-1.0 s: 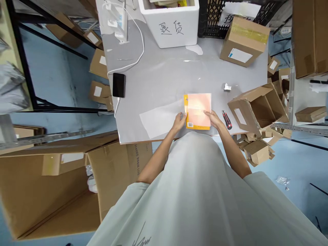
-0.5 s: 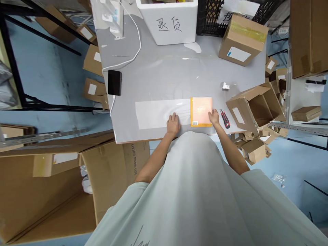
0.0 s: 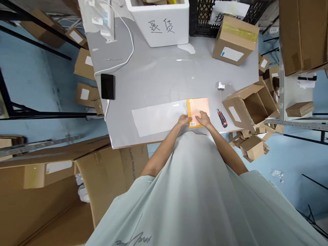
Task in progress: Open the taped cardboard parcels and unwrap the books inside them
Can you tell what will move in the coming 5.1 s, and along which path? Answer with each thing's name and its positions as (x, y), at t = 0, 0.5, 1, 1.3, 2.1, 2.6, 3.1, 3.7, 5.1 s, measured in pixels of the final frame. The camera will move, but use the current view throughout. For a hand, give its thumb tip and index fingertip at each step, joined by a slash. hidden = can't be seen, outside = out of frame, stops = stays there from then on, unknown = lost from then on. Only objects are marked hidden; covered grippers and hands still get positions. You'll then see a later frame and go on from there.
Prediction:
yellow-orange book: (198, 113) (202, 111) (201, 112) (193, 112) (185, 114) stops
white foam wrapping sheet: (160, 118) (171, 121) (170, 123) (164, 123) (140, 123) (167, 128) (219, 132) (305, 119) hidden
left hand: (194, 119)/(191, 117) (196, 118)/(196, 117) (198, 115)/(195, 114) (185, 113)/(184, 117) (141, 123)/(150, 120) (170, 126)/(159, 108) (208, 127)/(202, 128) (251, 117)/(252, 111) (182, 120)/(179, 119)
right hand: (196, 116)/(199, 112) (194, 116)/(195, 114) (198, 113)/(199, 118) (198, 113)/(197, 116) (175, 118)/(173, 116) (188, 123)/(189, 119) (204, 131)/(218, 114) (262, 118)/(266, 109) (194, 122)/(194, 121)

